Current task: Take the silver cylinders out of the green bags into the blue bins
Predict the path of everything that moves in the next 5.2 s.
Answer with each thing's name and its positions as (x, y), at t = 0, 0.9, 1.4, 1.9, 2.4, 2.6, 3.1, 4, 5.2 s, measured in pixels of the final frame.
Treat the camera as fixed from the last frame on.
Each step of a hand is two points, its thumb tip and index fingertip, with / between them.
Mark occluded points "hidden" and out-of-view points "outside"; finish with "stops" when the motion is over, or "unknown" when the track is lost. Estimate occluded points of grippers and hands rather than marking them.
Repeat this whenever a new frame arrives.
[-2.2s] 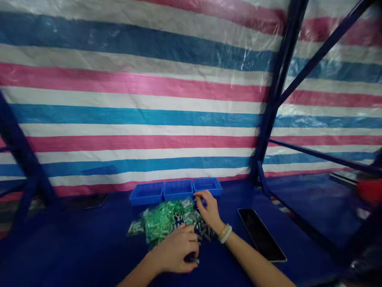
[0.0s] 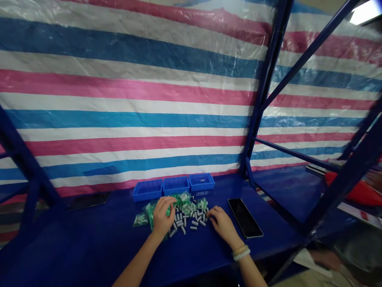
silver cylinder: (208, 215) (193, 224) (191, 222) (200, 174) hidden hidden hidden hidden hidden
silver cylinder: hidden hidden hidden hidden (203, 223) (203, 222) (195, 224) hidden hidden
left hand: (172, 204)/(178, 203) (190, 230)/(194, 221) (185, 230)/(188, 223) (186, 231)/(192, 226) (186, 230)/(192, 226) (186, 230)/(192, 222) (190, 234)/(193, 224) (169, 225)/(174, 216) (151, 213)/(154, 206)
right hand: (215, 219)/(207, 218) (195, 224)/(194, 223) (191, 220)/(193, 219) (202, 179)/(199, 171) (205, 224)/(205, 224) (202, 223)/(201, 224) (194, 225)/(193, 224) (207, 195)/(205, 193) (180, 208)/(174, 199)

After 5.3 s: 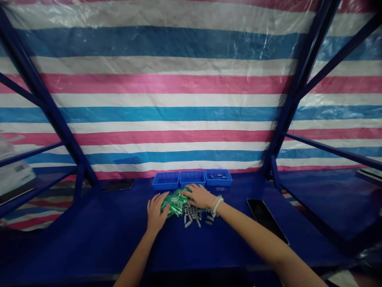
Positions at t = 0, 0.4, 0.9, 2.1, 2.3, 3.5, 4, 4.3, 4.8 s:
pile of green plastic bags: (175, 203) (177, 206) (176, 208) (186, 202) (184, 199) (174, 201) stops
silver cylinder: hidden hidden hidden (224, 204) (223, 204) (199, 197) (203, 189) (212, 174) hidden
left hand: (168, 204)/(170, 193) (179, 216)/(178, 200) (168, 206)/(169, 196) (184, 189)/(184, 183) (188, 189)/(189, 185) (194, 198)/(198, 192) (194, 199)/(198, 193) (193, 199)/(198, 194) (191, 195)/(194, 190)
right hand: (188, 204)/(179, 194) (184, 209)/(179, 200) (184, 186)/(181, 186) (225, 202)/(225, 201) (228, 206)/(225, 206) (198, 198)/(198, 197) (202, 190)/(202, 188) (213, 174)/(213, 168) (215, 200)/(217, 195)

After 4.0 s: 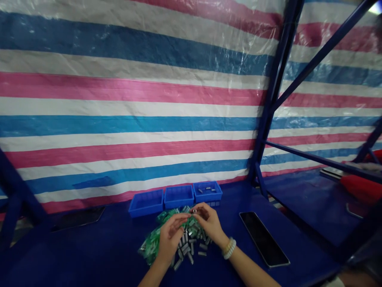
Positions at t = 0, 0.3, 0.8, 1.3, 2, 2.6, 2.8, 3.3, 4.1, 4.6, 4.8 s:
silver cylinder: (194, 211) (202, 190) hidden hidden hidden hidden hidden hidden hidden hidden hidden
silver cylinder: hidden hidden hidden hidden hidden hidden hidden (207, 223) (193, 218) (195, 214) (197, 201)
left hand: (184, 227)/(188, 218) (183, 228)/(188, 219) (180, 223)/(183, 214) (181, 223)/(184, 216) (182, 223)/(184, 218) (182, 225)/(186, 219) (181, 224)/(185, 219) (181, 224)/(184, 218) (193, 232)/(194, 218) (188, 233)/(190, 221) (186, 230)/(188, 219)
right hand: (193, 214)/(193, 211) (204, 190)/(202, 183) (207, 221)/(209, 214) (213, 204)/(211, 201) (219, 210)/(212, 213) (217, 227)/(211, 225) (217, 225)/(211, 224) (212, 225)/(211, 225) (192, 220)/(192, 218) (192, 216)/(195, 213) (197, 205)/(196, 202)

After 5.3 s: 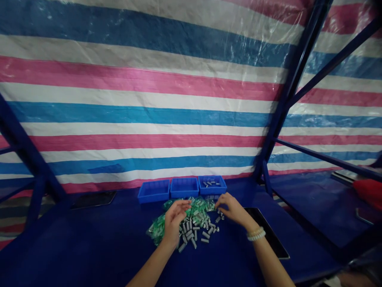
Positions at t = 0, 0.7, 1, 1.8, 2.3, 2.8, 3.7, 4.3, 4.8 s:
pile of green plastic bags: (165, 223) (165, 223) (165, 223) (165, 223) (174, 220) (174, 220) (173, 220) (169, 221) (169, 221)
silver cylinder: (218, 210) (197, 203) (195, 213) (209, 177) hidden hidden hidden hidden hidden
left hand: (187, 213)/(188, 204) (188, 213)/(189, 202) (196, 222)/(199, 213) (181, 209)/(185, 202) (184, 211)/(188, 199) (183, 213)/(187, 203) (182, 208)/(187, 203) (194, 221)/(199, 213) (189, 221)/(194, 210)
right hand: (219, 207)/(215, 209) (199, 205)/(198, 204) (193, 216)/(193, 213) (212, 181)/(208, 176) (197, 221)/(193, 203) (210, 207)/(201, 200) (201, 211)/(203, 212) (197, 212)/(194, 210) (195, 213)/(195, 212)

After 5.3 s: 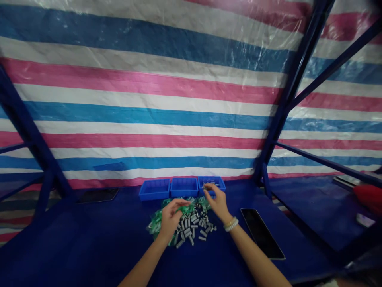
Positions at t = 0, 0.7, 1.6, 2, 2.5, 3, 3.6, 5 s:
silver cylinder: hidden (202, 231) (195, 236) (204, 233) (211, 183) hidden hidden hidden
silver cylinder: hidden hidden hidden hidden hidden hidden (202, 229) (206, 183)
left hand: (181, 213)/(187, 204) (176, 210)/(181, 203) (197, 248)/(200, 235) (198, 253)/(200, 235) (187, 246)/(189, 236) (193, 246)/(194, 240) (193, 245)/(193, 235) (172, 193)/(173, 183)
right hand: (205, 189)/(203, 186) (204, 232)/(202, 232) (196, 237)/(194, 237) (202, 236)/(204, 233) (210, 183)/(208, 178) (206, 236)/(205, 234) (204, 231)/(204, 232) (208, 186)/(206, 184)

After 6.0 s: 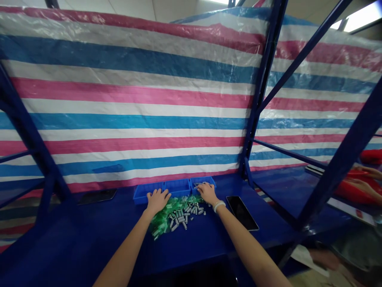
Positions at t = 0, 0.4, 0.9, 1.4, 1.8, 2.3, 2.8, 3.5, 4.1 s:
silver cylinder: hidden hidden hidden (185, 229) (190, 225) (196, 221) hidden hidden hidden
silver cylinder: hidden hidden hidden hidden hidden hidden hidden (201, 211) (194, 218)
left hand: (170, 194)/(168, 194) (169, 196)/(168, 196) (167, 195)/(169, 187) (177, 226)/(180, 218) (193, 231)/(194, 226) (191, 234)/(197, 226) (188, 231)/(193, 229) (191, 231)/(195, 229) (198, 232)/(199, 225)
right hand: (199, 189)/(196, 190) (200, 191)/(197, 193) (202, 188)/(199, 186) (191, 230)/(188, 231) (191, 226)/(188, 226) (194, 222)/(194, 221) (207, 188)/(205, 182) (201, 213)/(201, 209) (198, 221)/(195, 219)

